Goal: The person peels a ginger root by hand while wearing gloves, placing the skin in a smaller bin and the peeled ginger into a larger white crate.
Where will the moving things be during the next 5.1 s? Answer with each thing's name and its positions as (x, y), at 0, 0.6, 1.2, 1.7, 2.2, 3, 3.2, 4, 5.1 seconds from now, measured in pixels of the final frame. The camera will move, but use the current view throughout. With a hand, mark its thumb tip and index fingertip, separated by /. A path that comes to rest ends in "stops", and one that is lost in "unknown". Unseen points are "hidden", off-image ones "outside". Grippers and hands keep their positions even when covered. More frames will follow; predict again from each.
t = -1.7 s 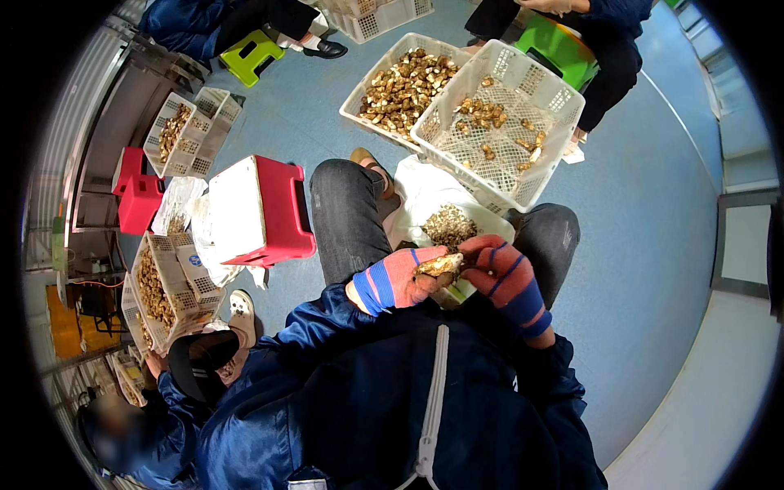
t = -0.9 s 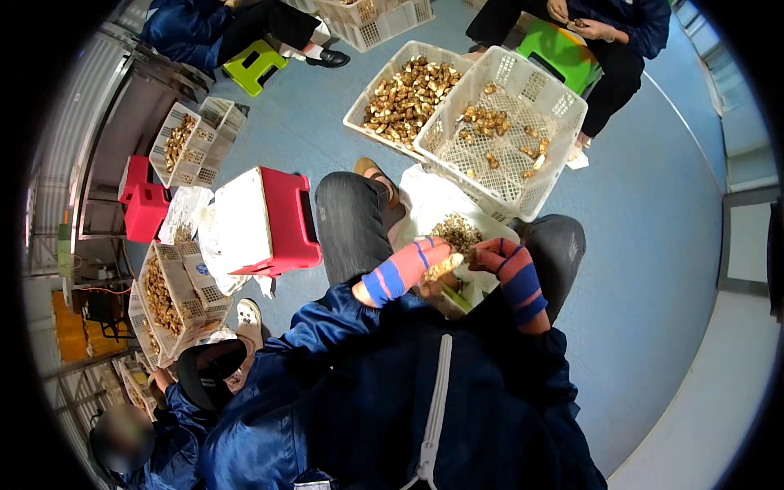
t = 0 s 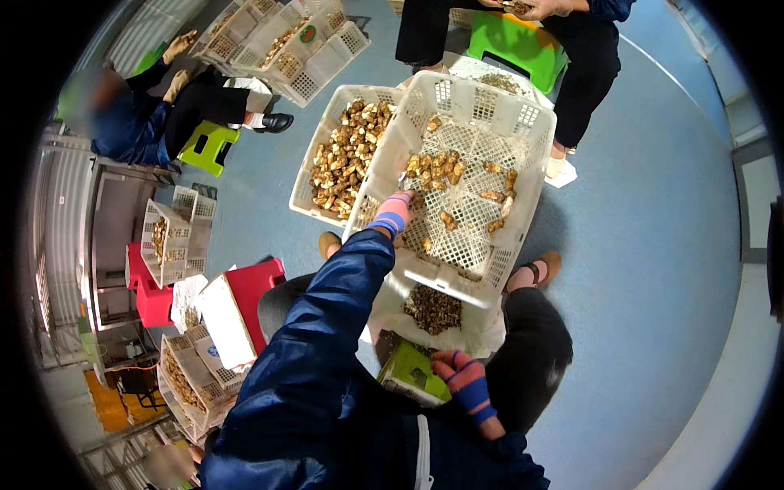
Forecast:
handful of brown ginger pieces: (416, 196) (424, 181) (426, 190) (391, 327) (378, 390) (398, 380) (405, 402) (408, 409) (414, 404)
small peeling knife: hidden hidden hidden (436, 329) (416, 394) (411, 403) hidden hidden hidden
left hand: (408, 209)/(411, 195) (421, 186)/(416, 170) (434, 194)/(429, 182) (372, 317)/(400, 296) (376, 405)/(389, 367) (401, 397)/(413, 376) (403, 417)/(404, 388) (406, 419)/(402, 398) (407, 409)/(404, 398)
right hand: (433, 365)/(435, 360) (436, 373)/(438, 368) (432, 368)/(434, 363) (441, 353)/(449, 356) (425, 404)/(425, 397) (418, 418)/(417, 404) (413, 429)/(423, 434) (413, 423)/(420, 419) (423, 413)/(426, 405)

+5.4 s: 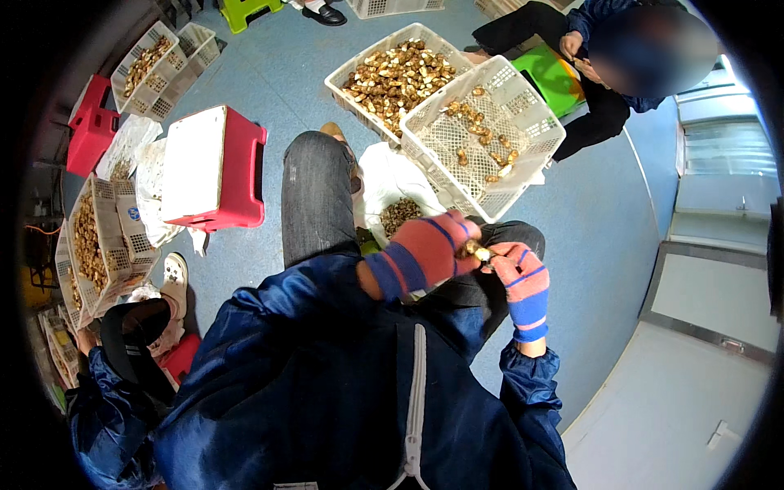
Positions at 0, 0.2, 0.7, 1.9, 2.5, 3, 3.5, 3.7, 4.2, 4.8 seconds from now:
handful of brown ginger pieces: (474, 251) (478, 262) (467, 249) (488, 264) (424, 145) (428, 189) (453, 247) (451, 243) stops
left hand: (467, 257)/(468, 239) (466, 257)/(472, 251) (465, 260)/(473, 240) (461, 264)/(489, 253) (428, 130)/(433, 129) (421, 141)/(462, 169) (454, 220)/(466, 224) (456, 243)/(457, 233) (448, 253)/(448, 238) (448, 258)/(453, 234)
right hand: (494, 262)/(498, 267) (495, 270)/(501, 276) (495, 263)/(499, 265) (500, 264)/(490, 255) (487, 268)/(482, 268) (487, 249)/(484, 245) (469, 247)/(476, 235) (475, 254)/(484, 239) (469, 260)/(472, 249) (473, 261)/(477, 249)

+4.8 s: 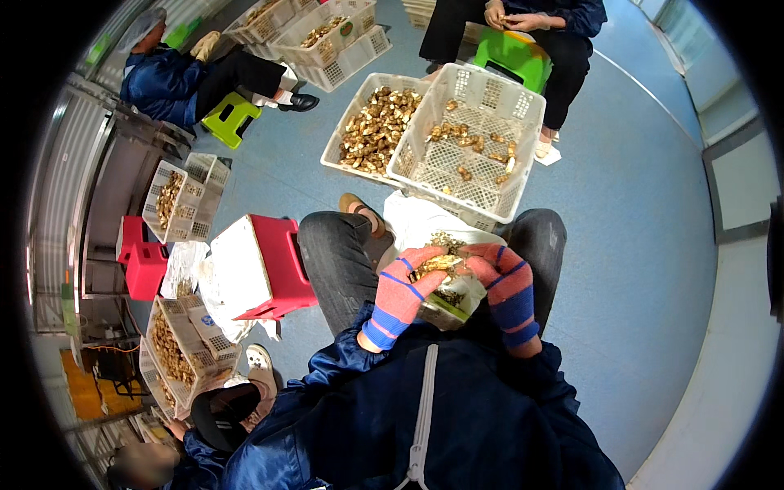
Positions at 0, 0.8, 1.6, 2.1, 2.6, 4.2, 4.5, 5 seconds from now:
handful of brown ginger pieces: (436, 265) (440, 271) (434, 275) (435, 270) (380, 169) (402, 177) (390, 172) (436, 239)
left hand: (441, 275)/(440, 253) (446, 278)/(446, 255) (442, 282)/(440, 264) (440, 280)/(440, 264) (366, 145)/(381, 147) (406, 184)/(404, 176) (380, 164)/(387, 139) (437, 264)/(438, 230)
right hand: (464, 270)/(465, 258) (468, 275)/(467, 262) (462, 278)/(462, 265) (468, 273)/(465, 265) (472, 270)/(470, 263) (477, 262)/(475, 252) (471, 267)/(469, 260) (443, 262)/(450, 249)

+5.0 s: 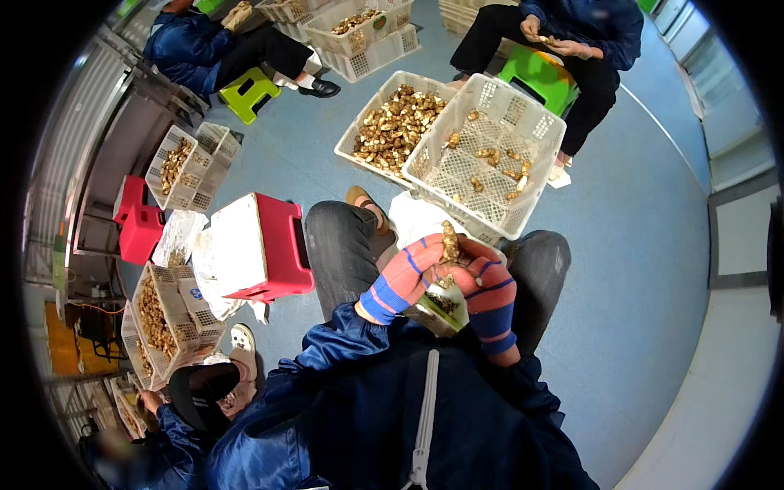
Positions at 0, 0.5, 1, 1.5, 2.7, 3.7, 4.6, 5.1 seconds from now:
handful of brown ginger pieces: (450, 246) (448, 264) (453, 269) (451, 274) (448, 278) (449, 283) (442, 275) (444, 275)
left hand: (446, 271)/(453, 238) (435, 257)/(451, 249) (434, 267)/(449, 264) (444, 286)/(452, 265) (449, 295)/(454, 264) (440, 292)/(450, 273) (444, 292)/(448, 270) (444, 287)/(443, 261)
right hand: (454, 269)/(462, 258) (462, 271)/(472, 270) (464, 281)/(470, 273) (469, 281)/(473, 275) (470, 281)/(473, 271) (471, 285)/(469, 275) (478, 288)/(473, 276) (464, 290)/(469, 277)

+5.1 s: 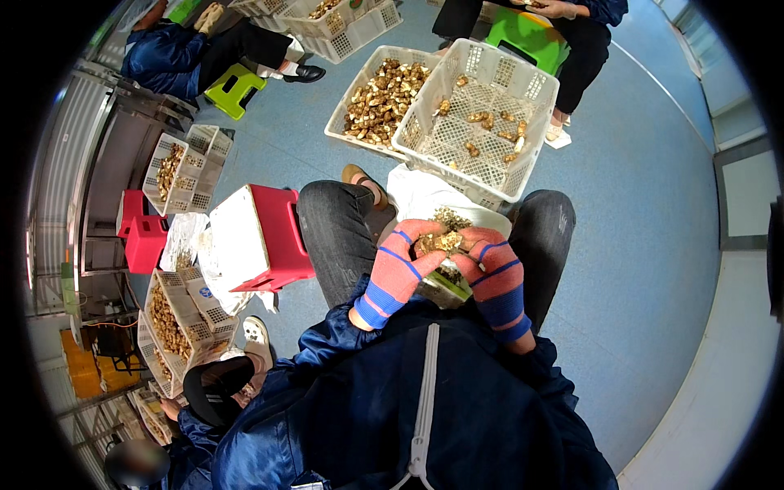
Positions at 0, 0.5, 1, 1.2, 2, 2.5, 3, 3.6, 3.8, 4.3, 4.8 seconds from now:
handful of brown ginger pieces: (439, 244) (441, 249) (443, 247) (447, 244) (444, 244) (424, 217) (408, 125) hidden hidden hidden hidden
handful of brown ginger pieces: hidden hidden hidden hidden hidden hidden (510, 159) (510, 159) (509, 158) (508, 154) (490, 157)
left hand: (440, 256)/(436, 230) (443, 262)/(438, 238) (442, 259)/(446, 233) (443, 257)/(449, 232) (446, 257)/(447, 222) (414, 210)/(425, 207) (403, 108)/(417, 113) (506, 156)/(505, 144) (510, 161)/(519, 139) (509, 159)/(511, 142) (491, 140)/(495, 143)
right hand: (460, 258)/(465, 243) (465, 256)/(467, 244) (464, 252)/(464, 240) (465, 252)/(464, 242) (470, 252)/(466, 239) (463, 239)/(464, 228) (447, 249)/(451, 247) (445, 270)/(447, 264) (435, 280)/(435, 275) (429, 287)/(430, 285) (451, 265)/(452, 267)

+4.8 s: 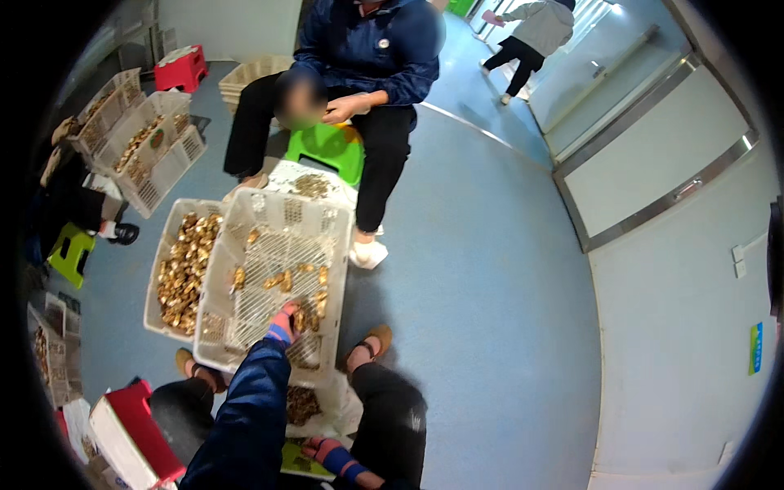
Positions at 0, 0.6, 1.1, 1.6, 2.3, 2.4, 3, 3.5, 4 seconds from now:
handful of brown ginger pieces: (300, 320) (316, 317) (290, 326) (313, 345) (297, 331) (278, 321) (278, 340) (252, 450) outside
left hand: (295, 302)/(301, 302) (316, 329)/(313, 311) (295, 335)/(298, 325) (311, 349)/(317, 326) (304, 337)/(297, 334) (288, 329)/(282, 314) (277, 328)/(285, 329) (222, 434)/(249, 423) (239, 484)/(268, 468)
right hand: (301, 449)/(305, 447) (302, 460)/(308, 457) (302, 453)/(305, 448) (302, 458)/(305, 453) (309, 460)/(311, 456) (307, 462)/(309, 459) (296, 444)/(299, 442) (315, 430)/(313, 425) outside/(284, 484)

